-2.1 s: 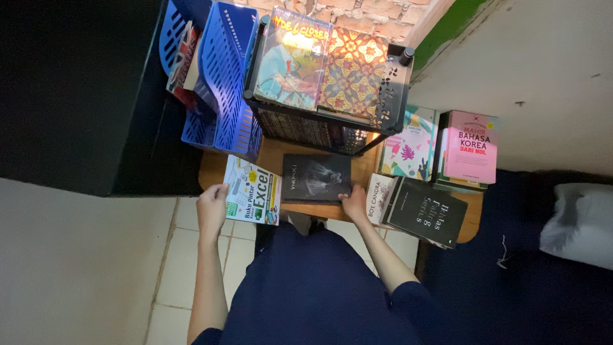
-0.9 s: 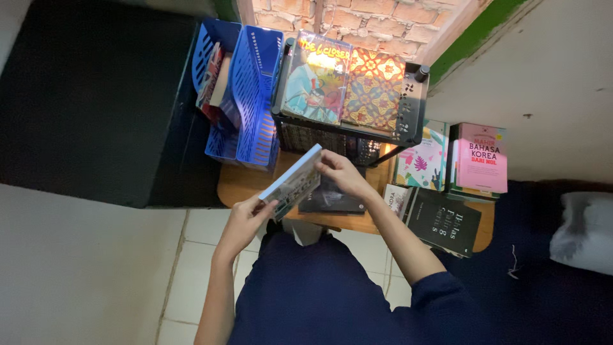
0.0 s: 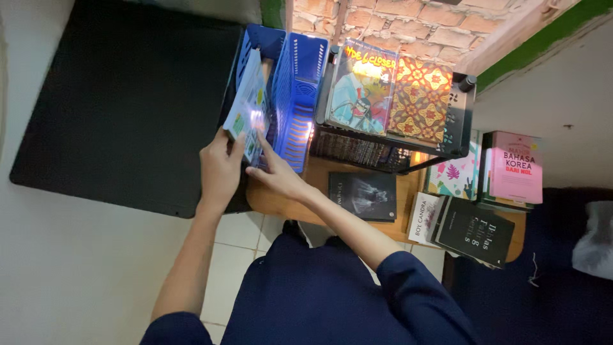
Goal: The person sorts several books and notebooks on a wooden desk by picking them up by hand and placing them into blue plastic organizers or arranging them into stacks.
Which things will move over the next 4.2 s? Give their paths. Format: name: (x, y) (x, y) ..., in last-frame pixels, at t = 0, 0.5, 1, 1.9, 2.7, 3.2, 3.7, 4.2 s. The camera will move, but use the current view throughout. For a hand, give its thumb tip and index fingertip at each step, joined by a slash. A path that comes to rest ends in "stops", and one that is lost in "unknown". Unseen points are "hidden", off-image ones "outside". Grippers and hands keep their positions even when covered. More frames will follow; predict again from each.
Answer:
white Excel guide book: (248, 107) (255, 90) (263, 95) (266, 91) (268, 85) (269, 86) (268, 105) (268, 105)
left hand: (241, 135)/(238, 129) (252, 125)/(247, 111) (254, 131)/(257, 127) (259, 128)/(267, 124) (257, 125)/(263, 119) (259, 131)/(268, 121) (327, 193)/(317, 174) (348, 218)/(334, 195)
right hand: (248, 171)/(258, 127) (263, 145)/(260, 117) (253, 125)/(262, 109) (257, 115)/(265, 98) (247, 116)/(264, 97) (261, 140)/(268, 114) (340, 196)/(345, 171) (376, 206)/(391, 186)

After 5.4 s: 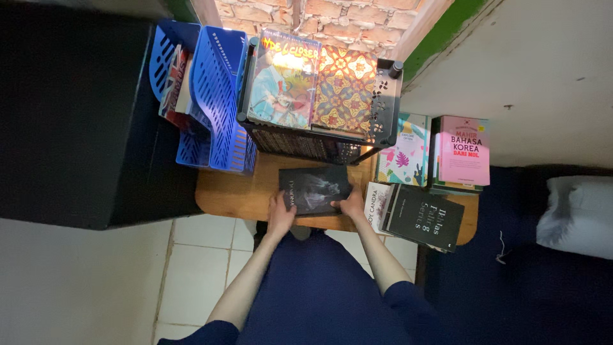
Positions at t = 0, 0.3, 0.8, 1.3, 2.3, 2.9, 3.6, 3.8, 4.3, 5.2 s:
dark book with ghostly figure cover: (314, 190) (305, 201) (318, 189) (317, 190) (315, 193) stops
plain black book with one-line title: hidden (312, 219) (298, 222) (298, 223) (250, 200) (267, 192) (250, 201) (234, 207) (146, 150) (148, 107)
left hand: (294, 207)/(281, 191) (280, 195)/(265, 182) (279, 212)/(269, 189) (280, 207)/(271, 191) (230, 195)/(223, 187) (237, 193)/(236, 183) (243, 192)/(240, 179) (220, 193)/(220, 176) (124, 151)/(115, 144) (125, 110)/(120, 104)
right hand: (332, 203)/(350, 182) (325, 211)/(338, 191) (331, 203)/(354, 190) (333, 203)/(355, 188) (342, 194)/(350, 185) (308, 180)/(310, 172) (264, 181)/(266, 168) (237, 182)/(238, 163) (174, 182)/(178, 146) (168, 158)/(180, 123)

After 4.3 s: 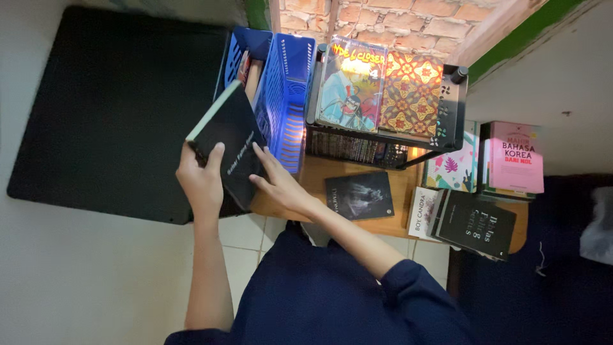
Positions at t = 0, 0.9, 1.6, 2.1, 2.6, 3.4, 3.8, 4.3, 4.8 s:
plain black book with one-line title: (233, 146) (232, 106) (253, 99) (256, 114) (259, 105) (264, 104) hidden hidden hidden
left hand: (220, 146)/(210, 139) (219, 107)/(214, 102) (253, 120)/(241, 114) (257, 143)/(250, 137) (255, 138)/(256, 137) (261, 124)/(257, 134) (275, 142)/(255, 112) (274, 144)/(256, 112) (317, 179)/(315, 163)
right hand: (251, 178)/(256, 144) (240, 155)/(251, 122) (251, 141)/(261, 111) (258, 137)/(259, 117) (249, 138)/(260, 109) (281, 156)/(281, 133) (341, 189)/(349, 175) (349, 213)/(357, 194) (350, 213)/(359, 195)

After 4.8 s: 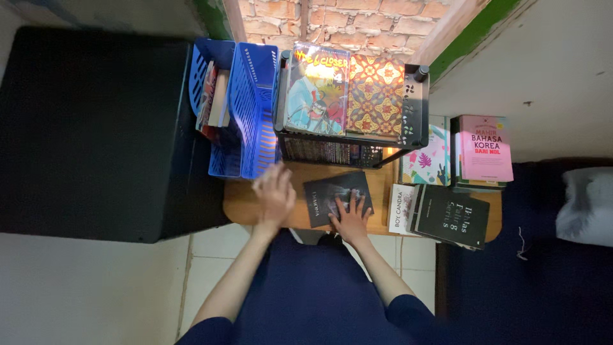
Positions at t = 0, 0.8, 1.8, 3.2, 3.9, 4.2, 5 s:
dark book with ghostly figure cover: (338, 198) (339, 198) (330, 213) (292, 208) (188, 135) (176, 134) (151, 92)
left hand: (291, 186)/(287, 170) (320, 225)/(316, 188) (314, 247)/(303, 205) (273, 197)/(272, 181) (178, 151)/(162, 130) (164, 149)/(150, 129) (144, 119)/(123, 100)
right hand: (330, 215)/(338, 197) (346, 220)/(349, 200) (352, 214)/(361, 208) (308, 173)/(300, 174) (215, 185)/(220, 156) (230, 164)/(235, 145) (221, 166)/(230, 134)

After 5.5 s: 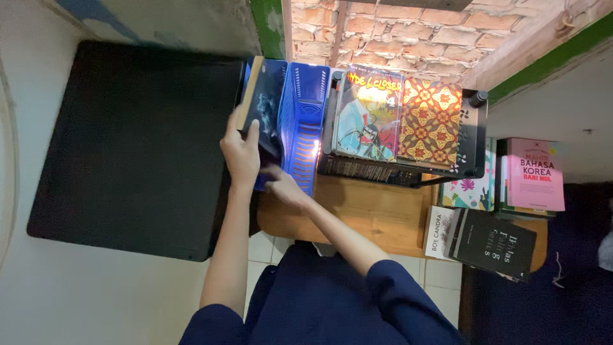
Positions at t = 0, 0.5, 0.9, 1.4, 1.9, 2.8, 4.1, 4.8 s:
dark book with ghostly figure cover: (265, 107) (273, 141) (276, 147) (274, 144) (273, 144) (273, 140) hidden hidden
left hand: (256, 121)/(245, 103) (279, 151)/(268, 134) (283, 165)/(264, 146) (284, 190)/(265, 167) (288, 192)/(277, 170) (286, 173)/(277, 163) (277, 155)/(275, 129) (337, 239)/(338, 216)
right hand: (266, 186)/(259, 170) (294, 185)/(285, 177) (298, 190)/(294, 179) (282, 190)/(270, 165) (286, 185)/(269, 162) (284, 183)/(277, 162) (337, 217)/(330, 192) (394, 236)/(397, 214)

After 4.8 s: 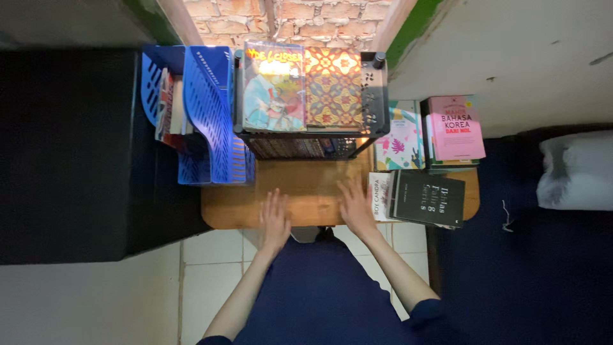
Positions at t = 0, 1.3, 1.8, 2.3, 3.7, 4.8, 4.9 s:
black Ikhlas Paling Serius book: (429, 198) (435, 199) (432, 199) (412, 202) (305, 202) (296, 196) (296, 195)
left hand: (286, 217)/(283, 194) (304, 226)/(299, 207) (304, 225)/(299, 206) (312, 214)/(305, 201) (297, 211)/(282, 192) (313, 208)/(293, 190) (313, 206)/(293, 189)
right hand: (341, 204)/(341, 183) (393, 206)/(411, 187) (381, 216)/(408, 187) (380, 222)/(380, 200) (382, 207)/(397, 185) stops

